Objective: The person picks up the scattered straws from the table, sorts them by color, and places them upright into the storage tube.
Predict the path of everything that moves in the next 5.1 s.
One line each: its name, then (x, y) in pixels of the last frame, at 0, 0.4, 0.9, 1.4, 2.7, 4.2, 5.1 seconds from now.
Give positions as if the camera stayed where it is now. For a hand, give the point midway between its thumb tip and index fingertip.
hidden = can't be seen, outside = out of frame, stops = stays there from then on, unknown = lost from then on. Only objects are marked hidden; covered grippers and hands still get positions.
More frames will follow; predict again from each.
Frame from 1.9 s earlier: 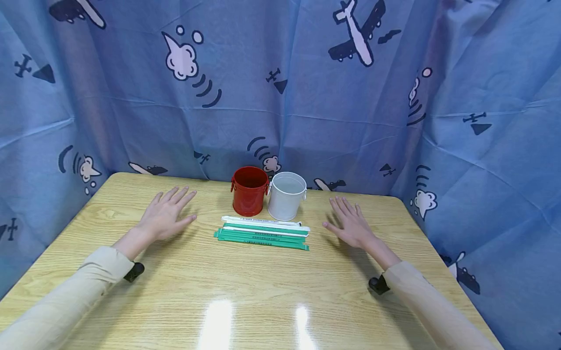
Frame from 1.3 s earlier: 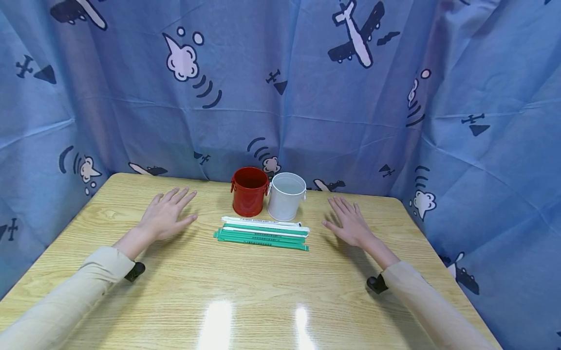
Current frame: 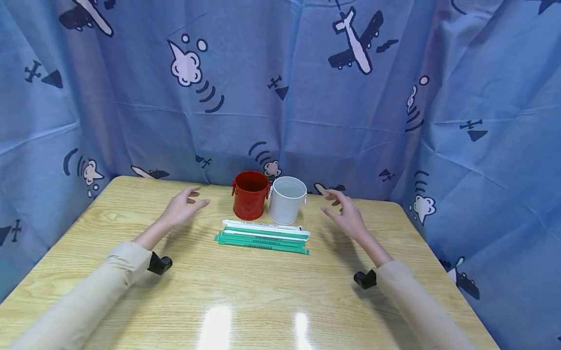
left hand: (214, 192) (220, 192) (227, 191) (237, 190) (251, 191) stops
right hand: (333, 199) (325, 198) (314, 201) (304, 205) (283, 231) (280, 238) (284, 236)

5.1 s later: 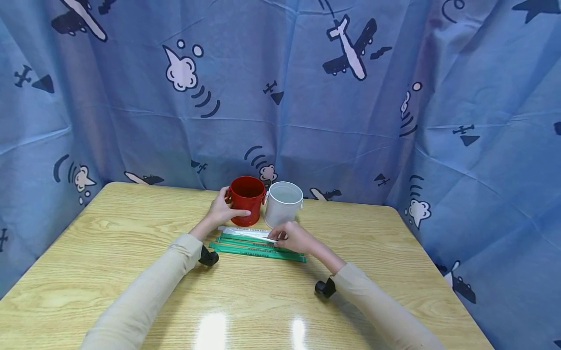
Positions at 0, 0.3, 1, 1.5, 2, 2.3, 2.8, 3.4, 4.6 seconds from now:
white paper-wrapped straw: (266, 239) (269, 234) (268, 220) (266, 203) (264, 190) (262, 180) (260, 160) (253, 151) (238, 174)
right hand: (281, 242) (286, 237) (286, 225) (282, 210) (278, 196) (275, 187) (271, 170) (264, 161) (250, 180)

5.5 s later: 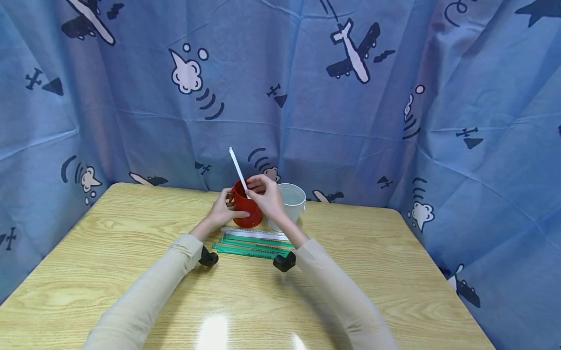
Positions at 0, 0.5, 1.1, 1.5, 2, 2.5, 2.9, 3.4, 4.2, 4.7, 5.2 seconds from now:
white paper-wrapped straw: (260, 231) (260, 231) (260, 231) (260, 231) (260, 231) (260, 231) (260, 234) (261, 237) (263, 236) (265, 227) (260, 210)
right hand: (257, 186) (263, 194) (270, 209) (272, 218) (269, 226) (268, 232) (269, 233) (269, 235) (269, 236) (273, 227) (269, 210)

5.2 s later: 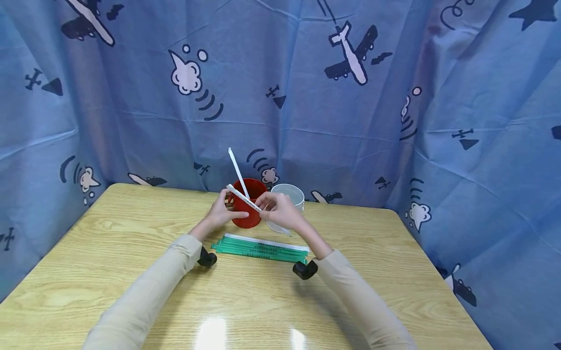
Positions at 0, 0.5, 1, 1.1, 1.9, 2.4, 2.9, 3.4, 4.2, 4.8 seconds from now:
white paper-wrapped straw: (259, 210) (256, 189) (257, 172) (257, 170) (248, 175) (243, 183) (243, 186) stops
right hand: (268, 210) (267, 188) (267, 169) (267, 167) (258, 169) (254, 179) (252, 185) (253, 187) (259, 196) (267, 217)

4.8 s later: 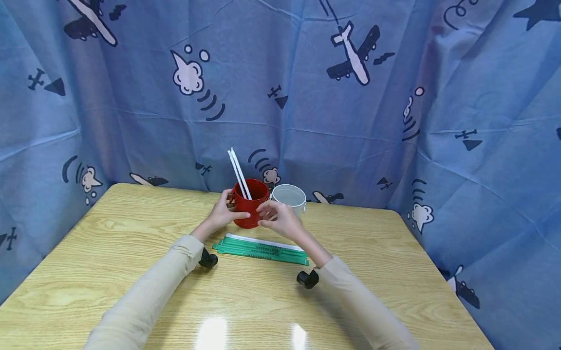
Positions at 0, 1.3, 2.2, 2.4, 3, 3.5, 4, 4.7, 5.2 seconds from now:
white paper-wrapped straw: (266, 242) (266, 242) (267, 243) (268, 242) (275, 238) (279, 230) (275, 211) (263, 179) (262, 157)
right hand: (268, 217) (276, 241) (277, 243) (278, 242) (287, 240) (289, 230) (285, 211) (274, 180) (273, 162)

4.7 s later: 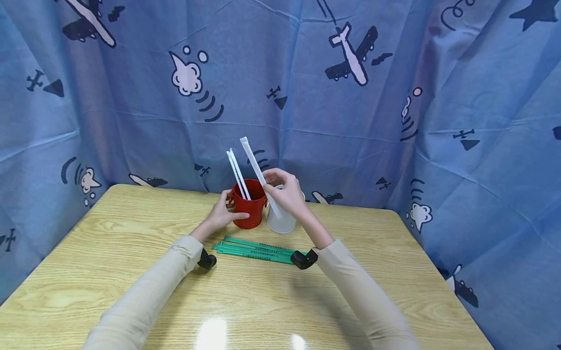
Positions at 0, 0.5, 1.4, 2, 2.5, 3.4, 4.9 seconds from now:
white paper-wrapped straw: (262, 180) (261, 157) (248, 180) (238, 187) stops
left hand: (251, 201) (251, 201) (251, 201) (251, 201) (251, 201) (245, 205) (265, 233)
right hand: (273, 181) (272, 162) (259, 181) (254, 186) (257, 186) (283, 184) (303, 200)

